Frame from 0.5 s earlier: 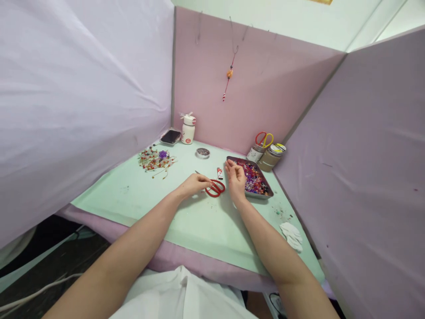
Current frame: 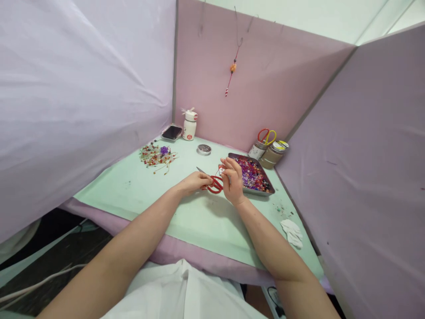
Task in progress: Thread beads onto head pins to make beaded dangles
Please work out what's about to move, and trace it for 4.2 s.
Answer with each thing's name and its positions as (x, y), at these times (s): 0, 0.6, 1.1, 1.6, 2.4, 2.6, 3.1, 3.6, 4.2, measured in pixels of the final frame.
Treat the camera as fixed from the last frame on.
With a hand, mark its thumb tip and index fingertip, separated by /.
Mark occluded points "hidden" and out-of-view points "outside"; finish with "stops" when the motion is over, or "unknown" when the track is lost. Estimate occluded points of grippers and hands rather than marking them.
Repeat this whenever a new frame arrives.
thin red cord with beads: (214, 179) (216, 177) (214, 171) (213, 172) (213, 174) (213, 174) (211, 171) (208, 171) (212, 173)
left hand: (216, 182)/(215, 186) (217, 181)/(218, 181) (213, 173)/(215, 172) (213, 173)/(214, 172) (213, 176)/(215, 174) (214, 177)/(216, 175) (212, 172)/(213, 170) (209, 168)/(210, 167) (213, 176)/(214, 175)
right hand: (224, 174)/(222, 175) (224, 170)/(222, 172) (214, 177)/(211, 179) (219, 172)/(217, 171) (215, 174)/(216, 175) (214, 175)/(215, 177) (212, 176)/(213, 177) (210, 178)/(209, 180) (214, 175)/(213, 173)

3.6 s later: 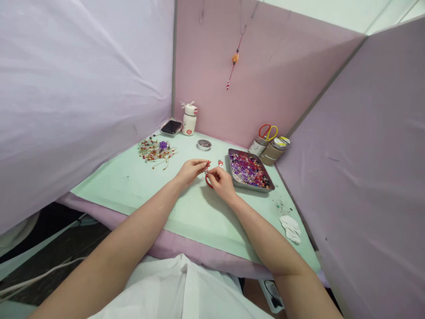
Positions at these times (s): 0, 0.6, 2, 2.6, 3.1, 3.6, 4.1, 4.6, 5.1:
left hand: (209, 163)/(210, 162) (212, 171)/(213, 170) (209, 171)/(211, 171) (210, 170)/(211, 172) (211, 169)/(209, 169) (207, 169)/(208, 169) (207, 166)/(207, 168) (207, 167)/(204, 168) (209, 171)/(210, 172)
right hand: (210, 174)/(209, 175) (214, 170)/(213, 169) (219, 168)/(216, 168) (223, 167)/(221, 167) (215, 171)/(214, 170) (212, 172)/(213, 176) (212, 172)/(213, 177) (209, 175)/(210, 178) (215, 170)/(213, 171)

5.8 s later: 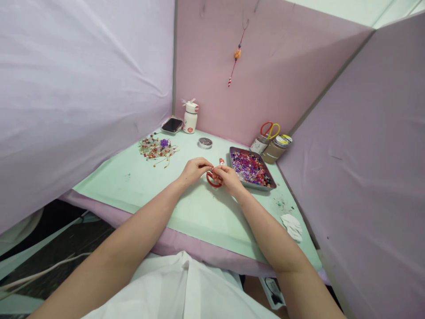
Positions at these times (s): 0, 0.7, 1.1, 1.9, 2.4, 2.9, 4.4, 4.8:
left hand: (212, 167)/(214, 169) (215, 169)/(216, 169) (215, 166)/(214, 167) (216, 170)/(217, 170) (215, 166)/(214, 166) (212, 164)/(211, 163) (207, 163)/(207, 162) (212, 168)/(210, 168)
right hand: (213, 169)/(214, 173) (214, 170)/(215, 175) (216, 166)/(218, 169) (217, 168)/(217, 169) (220, 172)/(216, 169) (214, 171)/(214, 174) (213, 173)/(207, 168) (208, 175)/(205, 174)

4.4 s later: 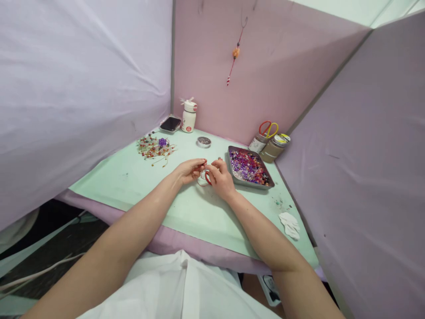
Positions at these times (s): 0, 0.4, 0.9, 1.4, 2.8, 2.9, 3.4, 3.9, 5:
thin red cord with beads: (205, 167) (208, 168) (195, 180) (202, 169) (209, 165) (209, 165) (210, 166) (207, 167) (211, 165)
left hand: (205, 162)/(205, 161) (210, 167)/(208, 167) (207, 162)/(204, 164) (208, 162)/(206, 162) (208, 166)/(210, 166) (207, 167)/(210, 167) (208, 168)/(210, 168) (206, 163)/(208, 163) (210, 168)/(213, 168)
right hand: (212, 172)/(205, 167) (206, 174)/(203, 173) (192, 190)/(191, 191) (201, 179)/(200, 184) (211, 167)/(210, 168) (211, 167)/(209, 168) (213, 167)/(212, 170) (209, 171)/(211, 175) (212, 165)/(213, 165)

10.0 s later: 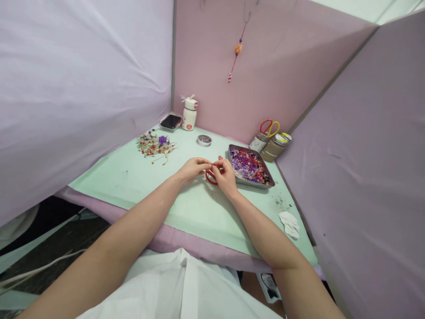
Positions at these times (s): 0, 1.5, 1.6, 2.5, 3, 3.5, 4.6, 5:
thin red cord with beads: (211, 165) (209, 164) (209, 164) (198, 151) (200, 164) (192, 166) (207, 160) (200, 157)
left hand: (213, 166)/(212, 166) (208, 158)/(209, 162) (207, 157)/(208, 161) (178, 146)/(177, 147) (183, 161)/(183, 161) (213, 158)/(215, 156) (208, 159)/(207, 160) (203, 154)/(203, 156)
right hand: (213, 166)/(214, 167) (215, 163)/(213, 168) (216, 163)/(215, 167) (233, 156)/(231, 158) (235, 157)/(232, 160) (218, 162)/(215, 165) (216, 164)/(212, 166) (202, 176)/(202, 172)

